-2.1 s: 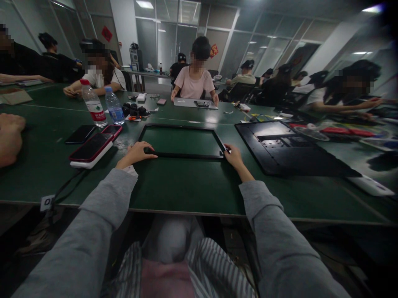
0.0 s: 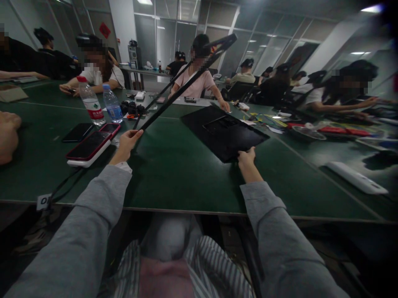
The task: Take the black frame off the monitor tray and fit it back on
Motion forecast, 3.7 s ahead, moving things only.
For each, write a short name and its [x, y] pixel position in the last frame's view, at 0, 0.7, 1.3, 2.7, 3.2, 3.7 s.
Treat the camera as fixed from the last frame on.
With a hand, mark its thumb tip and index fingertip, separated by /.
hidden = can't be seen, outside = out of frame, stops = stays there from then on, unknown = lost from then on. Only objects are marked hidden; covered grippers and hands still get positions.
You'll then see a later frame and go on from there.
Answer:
black rectangular bezel frame: [185, 81] [184, 129] [178, 133] [179, 134] [180, 134] [180, 139]
left hand: [146, 129]/[139, 134] [150, 145]/[143, 141] [149, 150]/[142, 147] [137, 139]/[135, 138] [137, 139]/[135, 139] [134, 136]/[132, 139]

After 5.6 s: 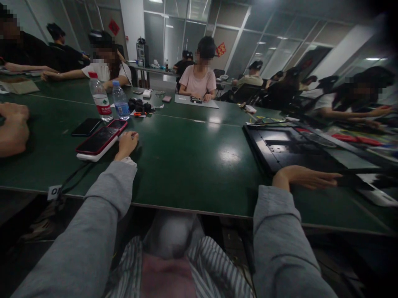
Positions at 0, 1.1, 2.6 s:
black rectangular bezel frame: [342, 149] [185, 127] [182, 141]
right hand: [315, 173]/[345, 175] [227, 144]/[231, 143] [226, 152]/[226, 145]

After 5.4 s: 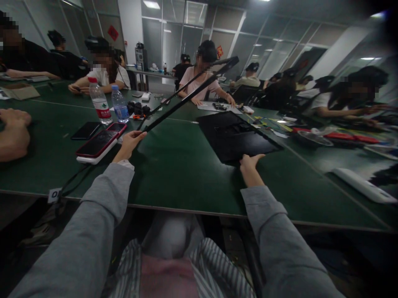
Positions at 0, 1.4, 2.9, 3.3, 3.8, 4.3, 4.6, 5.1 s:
black rectangular bezel frame: [188, 94] [180, 134] stops
left hand: [149, 132]/[143, 134] [150, 149]/[144, 148] [134, 138]/[131, 137] [134, 139]/[131, 137] [135, 139]/[132, 137] [148, 137]/[144, 129] [154, 142]/[152, 134] [136, 137]/[132, 136]

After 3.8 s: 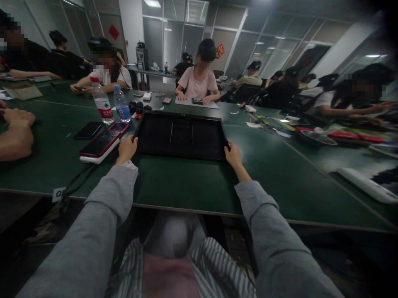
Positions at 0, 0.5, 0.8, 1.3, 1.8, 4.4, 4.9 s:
black rectangular bezel frame: [180, 135] [182, 134] [182, 136] [181, 135] [183, 140] [252, 119] [186, 119]
black monitor tray panel: [180, 136] [182, 135] [182, 136] [181, 135] [183, 140] [306, 156] [306, 156]
left hand: [136, 139]/[134, 137] [150, 136]/[146, 129] [156, 142]/[154, 134] [137, 137]/[134, 135] [138, 136]/[135, 139] [135, 134]/[135, 135] [134, 130]/[131, 128]
right hand: [224, 145]/[226, 140] [215, 143]/[220, 134] [206, 146]/[208, 137] [223, 143]/[228, 138] [226, 149]/[226, 146] [259, 141]/[272, 128] unknown

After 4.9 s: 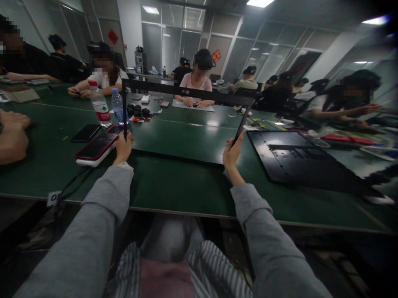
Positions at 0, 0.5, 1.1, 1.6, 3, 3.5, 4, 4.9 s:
black rectangular bezel frame: [183, 123] [177, 140] [176, 144] [177, 144] [176, 107] [169, 85] [186, 100] [181, 135]
black monitor tray panel: [300, 159] [300, 159] [300, 159] [300, 159] [300, 159] hidden hidden [181, 137]
left hand: [131, 133]/[129, 131] [132, 142]/[132, 142] [135, 145]/[135, 147] unknown

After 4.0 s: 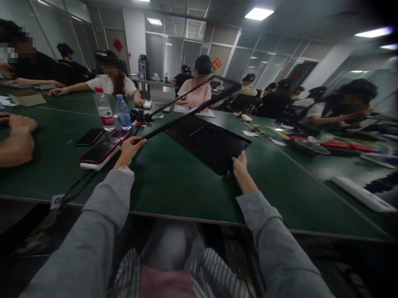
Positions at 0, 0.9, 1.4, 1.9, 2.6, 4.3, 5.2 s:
black rectangular bezel frame: [188, 106] [182, 139] [182, 142] [180, 142] [186, 147] [298, 135] [187, 139]
black monitor tray panel: hidden [182, 142] [181, 143] [180, 142] [186, 148] [286, 160] [286, 160]
left hand: [148, 139]/[142, 139] [153, 155]/[149, 152] [146, 145]/[138, 139] [139, 146]/[137, 143] [142, 144]/[138, 150] [140, 141]/[139, 147] [142, 143]/[134, 133]

